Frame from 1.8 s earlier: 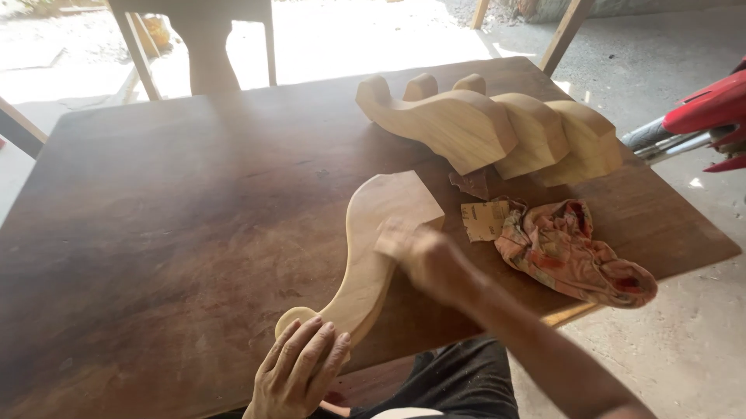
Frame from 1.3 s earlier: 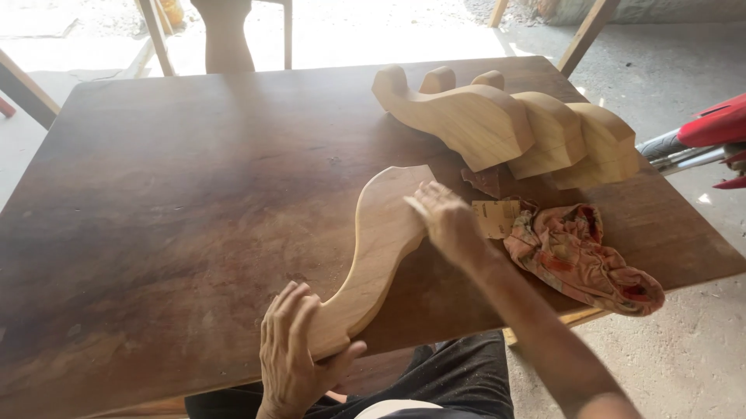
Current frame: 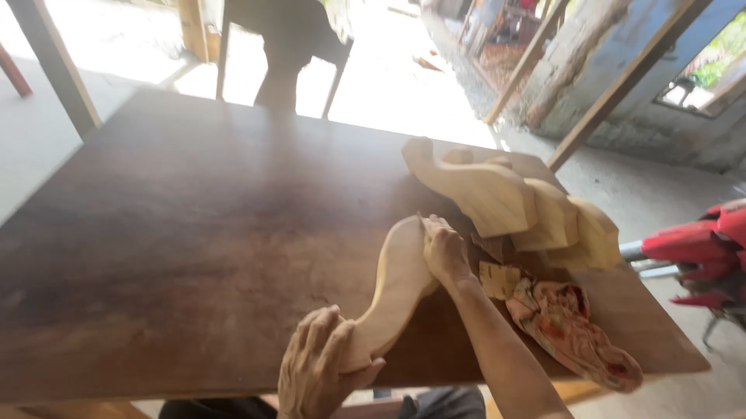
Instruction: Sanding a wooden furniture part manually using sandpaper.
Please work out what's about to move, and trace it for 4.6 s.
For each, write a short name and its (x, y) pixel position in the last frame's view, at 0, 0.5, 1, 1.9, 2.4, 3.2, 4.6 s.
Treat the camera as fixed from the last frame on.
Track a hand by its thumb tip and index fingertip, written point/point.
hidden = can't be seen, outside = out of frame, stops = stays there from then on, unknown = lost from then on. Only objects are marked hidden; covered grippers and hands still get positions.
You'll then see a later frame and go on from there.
curved wooden furniture leg: (396, 289) (386, 290) (392, 290) (393, 291) (360, 287) stops
folded sandpaper piece: (423, 225) (413, 216) (410, 218) (386, 266) (394, 293) (419, 285) (413, 249)
left hand: (378, 359)/(346, 321) (375, 362)/(342, 324) (377, 362)/(346, 322) (369, 353)/(348, 319) (305, 251)/(285, 238) (300, 236)/(292, 221) (313, 231)/(305, 217)
right hand: (425, 228)/(421, 220) (414, 218)/(417, 217) (412, 220)/(412, 212) (393, 269)/(382, 261) (393, 299)/(385, 279) (420, 286)/(409, 275) (415, 253)/(402, 237)

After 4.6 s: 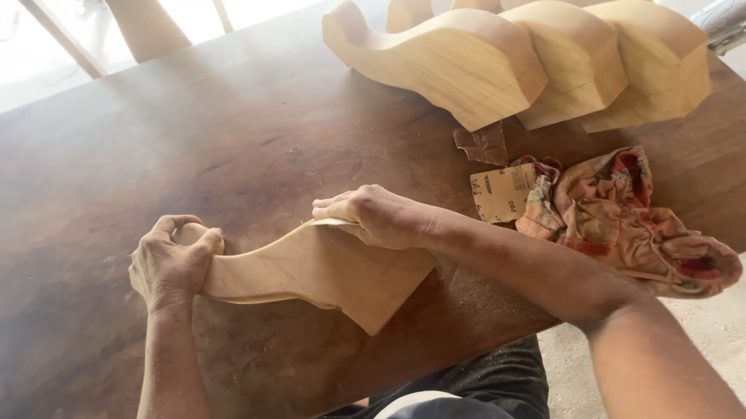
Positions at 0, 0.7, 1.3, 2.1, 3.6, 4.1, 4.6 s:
folded sandpaper piece: (333, 221) (401, 232) (365, 228) (444, 261) (422, 291) (417, 284) (426, 262)
left hand: (213, 239)/(197, 224) (218, 235)/(201, 224) (216, 237)/(198, 225) (212, 237)/(192, 226) (342, 338)/(310, 218) (339, 319)/(302, 211) (338, 316)/(309, 212)
right hand: (338, 224)/(311, 213) (397, 243)/(373, 232) (367, 227)/(346, 220) (433, 259)/(419, 238) (425, 278)/(408, 260) (415, 271)/(399, 255) (429, 273)/(418, 249)

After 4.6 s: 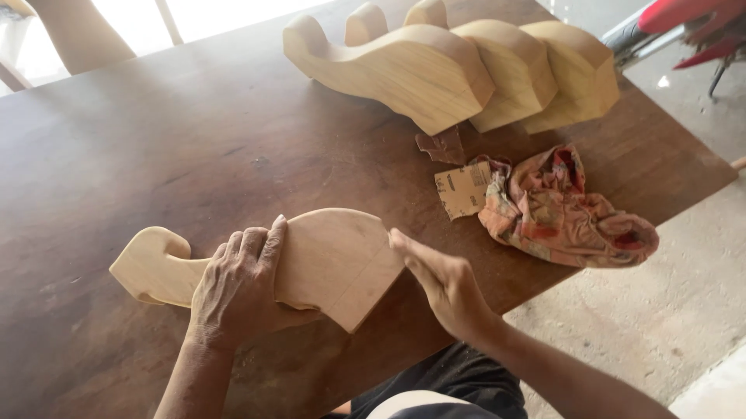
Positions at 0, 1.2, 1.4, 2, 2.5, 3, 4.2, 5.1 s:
curved wooden furniture leg: (289, 265) (284, 278) (294, 308) (296, 304) (297, 305) (295, 308) (305, 308) (289, 304)
folded sandpaper piece: (400, 250) (331, 228) (388, 275) (374, 267) (361, 271) (357, 269) (280, 322) (192, 280)
left hand: (316, 315)/(281, 213) (309, 324)/(273, 221) (311, 356)/(290, 241) (308, 364)/(303, 234) (310, 363)/(303, 234) (309, 366)/(302, 236) (199, 234)/(169, 216) (117, 235)/(108, 216)
right hand: (403, 260)/(391, 239) (327, 233)/(309, 218) (380, 276)/(359, 257) (368, 271)/(350, 254) (359, 270)/(340, 257) (352, 270)/(332, 252) (294, 311)/(251, 312) (209, 285)/(168, 272)

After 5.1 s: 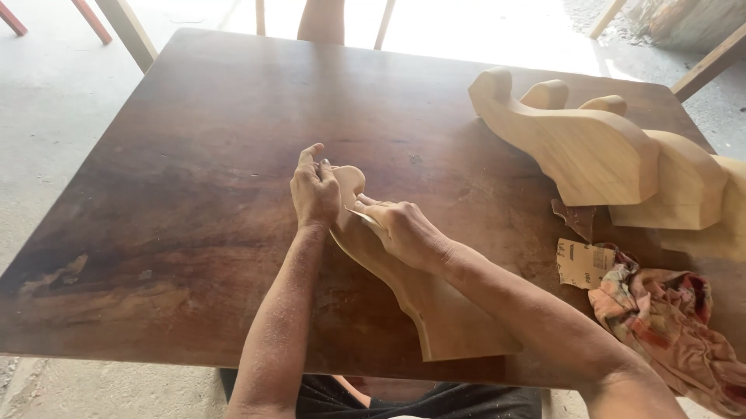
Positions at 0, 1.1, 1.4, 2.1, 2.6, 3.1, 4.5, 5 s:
curved wooden furniture leg: (402, 277) (411, 259) (417, 256) (406, 247) (402, 243) (408, 240) (417, 248) (417, 245)
folded sandpaper piece: (364, 216) (367, 232) (342, 203) (383, 226) (392, 218) (397, 221) (429, 224) (426, 222)
left hand: (322, 161)/(320, 145) (302, 166)/(286, 147) (300, 167)/(288, 147) (293, 166)/(284, 149) (294, 163)/(286, 146) (297, 166)/(289, 148) (370, 169)/(333, 163) (366, 167)/(346, 159)
right hand: (374, 226)/(351, 203) (383, 226)/(363, 208) (357, 209)/(346, 195) (381, 228)/(369, 213) (391, 222)/(373, 208) (405, 226)/(383, 210) (445, 220)/(415, 217) (439, 222)/(412, 217)

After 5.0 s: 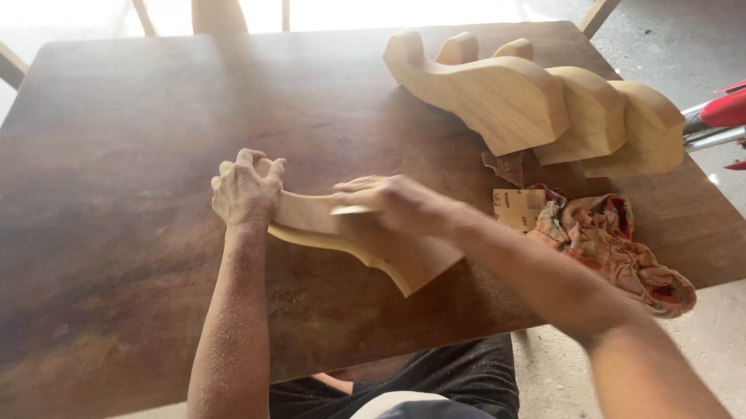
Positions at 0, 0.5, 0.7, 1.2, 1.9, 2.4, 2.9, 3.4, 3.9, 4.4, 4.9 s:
folded sandpaper piece: (352, 209) (351, 205) (399, 200) (394, 210) (339, 225) (325, 233) (313, 230) (312, 228) (329, 251) (332, 260) (328, 249)
left hand: (283, 165)/(261, 161) (287, 174)/(263, 159) (289, 175)/(265, 160) (288, 176)/(265, 162) (290, 174)/(267, 161) stops
right hand: (366, 206)/(337, 208) (370, 199)/(333, 204) (398, 205)/(379, 195) (406, 208)/(374, 203) (353, 226)/(325, 217) (336, 241)/(309, 216) (321, 234)/(299, 213) (322, 232)/(305, 213) (339, 254)/(310, 238) (348, 262)/(319, 256) (342, 255)/(310, 244)

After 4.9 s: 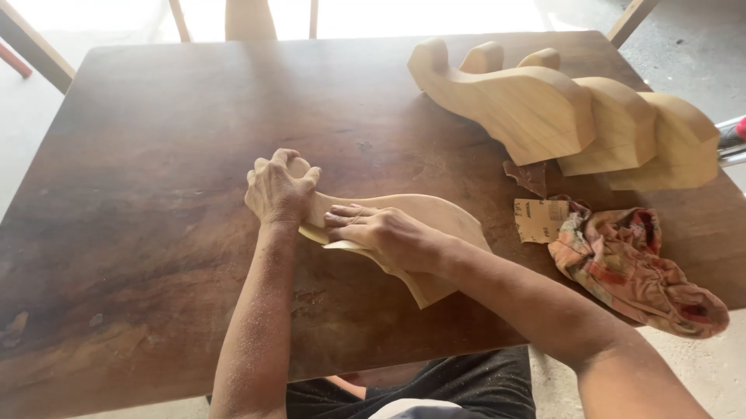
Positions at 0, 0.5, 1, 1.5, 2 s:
folded sandpaper piece: (345, 244) (385, 277) (392, 283) (396, 296) (394, 295)
right hand: (358, 252)/(329, 239) (397, 276)/(374, 267) (404, 281)/(376, 273) (403, 288)/(387, 280) (398, 288)/(382, 280)

